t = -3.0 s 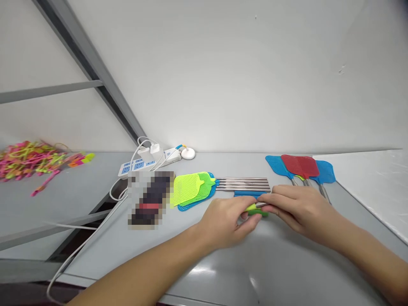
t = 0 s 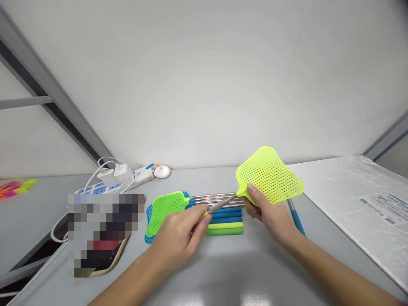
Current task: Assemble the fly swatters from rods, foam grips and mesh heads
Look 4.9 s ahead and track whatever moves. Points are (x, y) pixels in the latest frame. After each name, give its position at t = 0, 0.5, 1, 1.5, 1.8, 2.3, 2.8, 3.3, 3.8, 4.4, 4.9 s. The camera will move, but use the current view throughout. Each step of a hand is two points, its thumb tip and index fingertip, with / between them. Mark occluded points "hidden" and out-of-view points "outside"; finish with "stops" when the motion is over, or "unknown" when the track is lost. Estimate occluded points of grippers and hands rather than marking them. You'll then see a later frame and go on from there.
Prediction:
yellow mesh swatter head: (268, 177) (267, 179) (258, 209) (310, 163) (360, 192) hidden hidden hidden outside (391, 166) (368, 171)
telescopic rod with yellow grip: (211, 210) (217, 219) (204, 269) (226, 203) (249, 220) (275, 176) (289, 203) (276, 191) (271, 189) (284, 204) (249, 190)
left hand: (205, 219)/(210, 215) (213, 227)/(215, 233) (227, 242)/(232, 268) (204, 217)/(194, 229) (217, 232)/(208, 237) (184, 201)/(172, 208) (216, 229)/(203, 227) (188, 204)/(176, 211) (197, 211)/(178, 214) (219, 228)/(207, 224) (189, 200)/(177, 208)
right hand: (247, 188)/(249, 202) (242, 194)/(245, 217) (221, 227)/(237, 250) (278, 160)/(295, 179) (228, 211)/(243, 234) (318, 150)/(334, 168) (245, 197)/(257, 221) (266, 181)/(280, 204) (285, 170)/(288, 191) (244, 201)/(224, 214) (313, 162)/(288, 162)

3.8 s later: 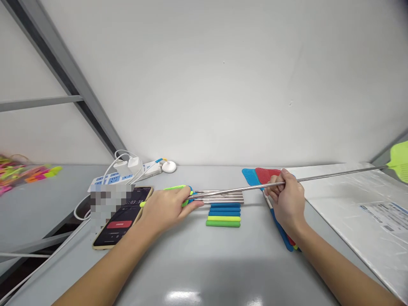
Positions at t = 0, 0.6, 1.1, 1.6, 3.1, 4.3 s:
yellow mesh swatter head: (400, 162) (373, 167) (354, 171) (340, 173) (291, 162) (289, 174)
telescopic rod with yellow grip: (268, 185) (276, 199) (245, 185) (236, 190) (219, 182) (218, 196)
left hand: (199, 201)/(182, 203) (218, 218)/(208, 214) (192, 191)/(181, 198) (194, 193)/(183, 201) (192, 185)/(178, 198) (208, 205)/(200, 210)
right hand: (283, 169)/(284, 189) (241, 194)/(223, 204) (310, 163)/(286, 163) (295, 171)/(275, 167) (261, 173)/(252, 174) (267, 178)/(261, 183)

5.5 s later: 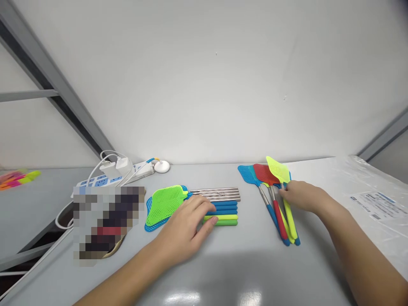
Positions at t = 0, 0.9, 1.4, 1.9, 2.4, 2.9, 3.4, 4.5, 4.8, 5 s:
telescopic rod with yellow grip: (288, 212) (280, 217) stops
green foam grip: (223, 223) (221, 228) (217, 231) (207, 219) (211, 224) (209, 223) (204, 213) (194, 224) (203, 224) (209, 223)
telescopic metal rod: hidden hidden (227, 201) (239, 199) (260, 196) (259, 203) (224, 202) (217, 221) (222, 223) (223, 221)
left hand: (214, 220)/(217, 217) (214, 238)/(208, 234) (221, 240)/(218, 227) (212, 221)/(214, 223) (221, 230)/(215, 234) (218, 226)/(211, 233) (210, 216)/(202, 222) (162, 209)/(200, 205) (192, 214)/(207, 212) (217, 226)/(211, 226)
right hand: (280, 189)/(291, 200) (232, 202)/(235, 208) (210, 188)/(209, 192) unknown

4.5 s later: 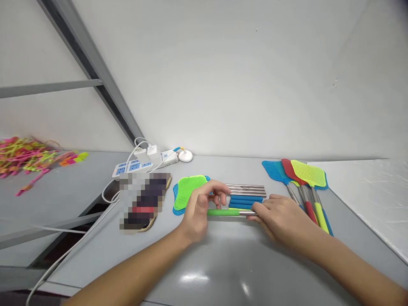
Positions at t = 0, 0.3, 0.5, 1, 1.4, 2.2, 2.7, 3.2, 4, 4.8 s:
green foam grip: (223, 212) (229, 214) (235, 214) hidden hidden hidden hidden hidden hidden hidden
telescopic metal rod: (249, 213) (250, 215) (251, 213) (201, 154) (208, 160) (228, 175) (249, 198) (250, 201) (255, 207) (254, 219)
green mesh swatter head: (190, 190) (190, 190) (190, 190) (190, 190) hidden hidden (323, 170) (312, 177) (309, 184) (296, 195)
left hand: (200, 195)/(231, 195) (226, 203)/(236, 203) (247, 218)/(238, 217) (197, 169)/(199, 169) (200, 173)/(202, 171) (219, 187)/(222, 184) (234, 210)/(240, 205) (235, 213)/(243, 207) (243, 217)/(241, 222) (254, 220)/(249, 238)
right hand: (251, 213)/(262, 222) (251, 214)/(263, 223) (252, 214)/(264, 218) (233, 201)/(230, 187) (194, 220)/(189, 202) unknown

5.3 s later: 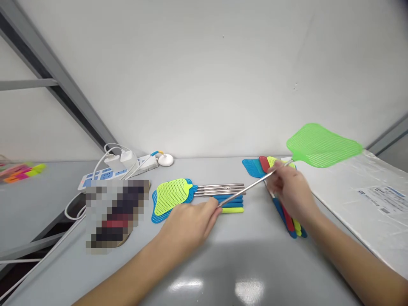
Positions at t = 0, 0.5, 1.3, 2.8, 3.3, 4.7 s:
green foam grip: hidden (146, 202) (175, 220) (142, 199) (171, 227) (160, 222)
telescopic metal rod: (252, 186) (284, 169) (305, 204) (284, 172) (296, 188) (243, 202)
green mesh swatter head: (321, 146) hidden hidden outside outside (317, 182)
left hand: (218, 212)/(211, 216) (200, 193)/(197, 198) (233, 220)/(217, 216) (199, 191)/(183, 195) (229, 217)/(214, 212) (223, 212)/(207, 214)
right hand: (272, 163)/(279, 184) (291, 154)/(306, 177) (237, 200)/(254, 224) (298, 156)/(302, 175) (256, 182)/(233, 200) (261, 188)/(236, 186)

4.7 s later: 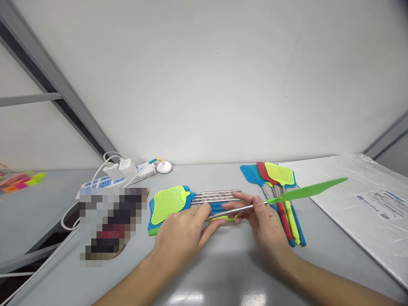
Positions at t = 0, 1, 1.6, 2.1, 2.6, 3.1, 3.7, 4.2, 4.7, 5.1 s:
green foam grip: (156, 231) (214, 217) (224, 227) (230, 224) (267, 235) (281, 216) (286, 219) (298, 235) stops
telescopic metal rod: (239, 210) (250, 196) (240, 207) (245, 204) (250, 190) (272, 188) (278, 192) (278, 195) hidden hidden
green mesh swatter head: (311, 190) (310, 164) (275, 172) (274, 162) (234, 149) (263, 167) (274, 170) (265, 172) stops
yellow foam grip: (224, 218) (224, 218) (224, 218) (224, 218) (224, 218) (224, 218) (224, 218) (224, 218) (224, 218) (218, 227)
left hand: (219, 220)/(204, 223) (216, 211)/(218, 228) (224, 218)/(229, 239) (233, 228)/(229, 234) (233, 233)/(239, 245) (229, 235)/(229, 251) (226, 238)/(223, 251) (226, 236)/(225, 247) (220, 226)/(219, 229) (215, 228)/(209, 230)
right hand: (256, 196)/(232, 194) (290, 169)/(294, 186) (245, 198)/(234, 207) (247, 189)/(255, 202) (247, 191)/(255, 212) (270, 186)/(279, 201) (279, 195)/(287, 204) (278, 194)/(279, 197) (254, 188)/(254, 193) (224, 192)/(225, 195)

